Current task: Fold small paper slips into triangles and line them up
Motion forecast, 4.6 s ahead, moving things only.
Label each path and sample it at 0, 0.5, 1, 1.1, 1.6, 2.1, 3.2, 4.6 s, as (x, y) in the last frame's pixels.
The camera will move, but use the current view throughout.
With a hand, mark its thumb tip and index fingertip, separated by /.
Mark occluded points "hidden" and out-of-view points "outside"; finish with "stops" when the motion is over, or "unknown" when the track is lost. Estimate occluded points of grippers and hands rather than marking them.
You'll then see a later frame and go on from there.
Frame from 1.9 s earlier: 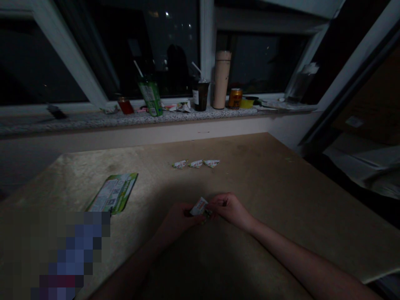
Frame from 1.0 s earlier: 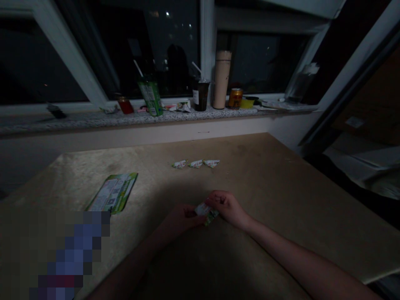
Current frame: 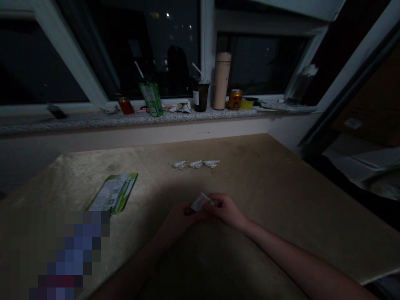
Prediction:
small green and white paper slip: (201, 203) (200, 204) (202, 207) (201, 204) (202, 201) (202, 207) (202, 206) (204, 211)
left hand: (207, 214)/(205, 216) (196, 204)/(198, 215) (196, 202)/(200, 210) (195, 201)/(198, 207) (196, 202)/(199, 203) (199, 206)/(202, 207) (194, 214)/(200, 214) (200, 206)/(197, 207)
right hand: (201, 205)/(202, 209) (204, 207)/(205, 210) (207, 199)/(207, 209) (203, 205)/(205, 211) (201, 212)/(206, 220) (208, 204)/(209, 207) (204, 218)/(203, 213) (207, 204)/(211, 208)

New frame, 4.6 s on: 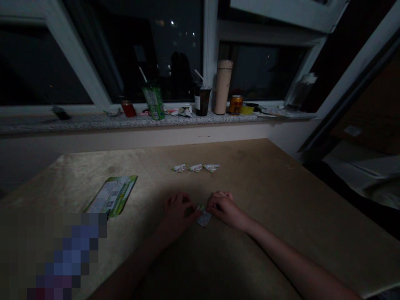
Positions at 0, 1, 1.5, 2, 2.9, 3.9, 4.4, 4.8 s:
left hand: (199, 211)/(196, 212) (202, 211)/(199, 212) (198, 217)/(202, 212) (217, 263)/(206, 227) (215, 268)/(206, 224) (214, 269)/(203, 217) (217, 271)/(206, 216) (218, 271)/(207, 216)
right hand: (207, 209)/(210, 212) (206, 209)/(210, 212) (205, 211)/(209, 213) (204, 217)/(202, 215) (202, 206)/(208, 209) (204, 207)/(209, 212) (207, 212)/(212, 212) (211, 214)/(215, 211)

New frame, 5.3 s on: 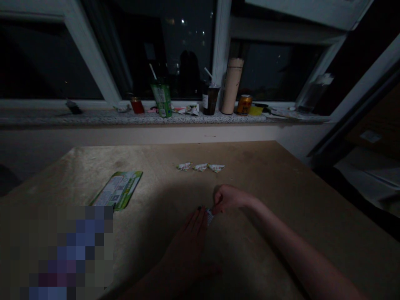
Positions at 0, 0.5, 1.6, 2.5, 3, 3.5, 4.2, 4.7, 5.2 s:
left hand: (217, 271)/(210, 216) (219, 275)/(211, 216) (218, 276)/(209, 221) (201, 246)/(197, 218) (194, 214)/(192, 206) (194, 215)/(193, 203) (194, 215)/(197, 208) stops
right hand: (214, 213)/(219, 212) (211, 215)/(219, 215) (208, 214)/(215, 216) (204, 217)/(212, 218) (203, 218)/(210, 218) (199, 218)/(205, 218) (205, 215)/(214, 215) (212, 215)/(217, 213) (214, 214)/(218, 214)

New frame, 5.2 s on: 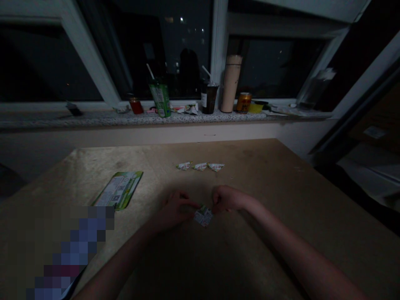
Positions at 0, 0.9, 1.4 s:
right hand: (214, 213)/(218, 213) (215, 213)/(220, 211) (209, 214)/(203, 205)

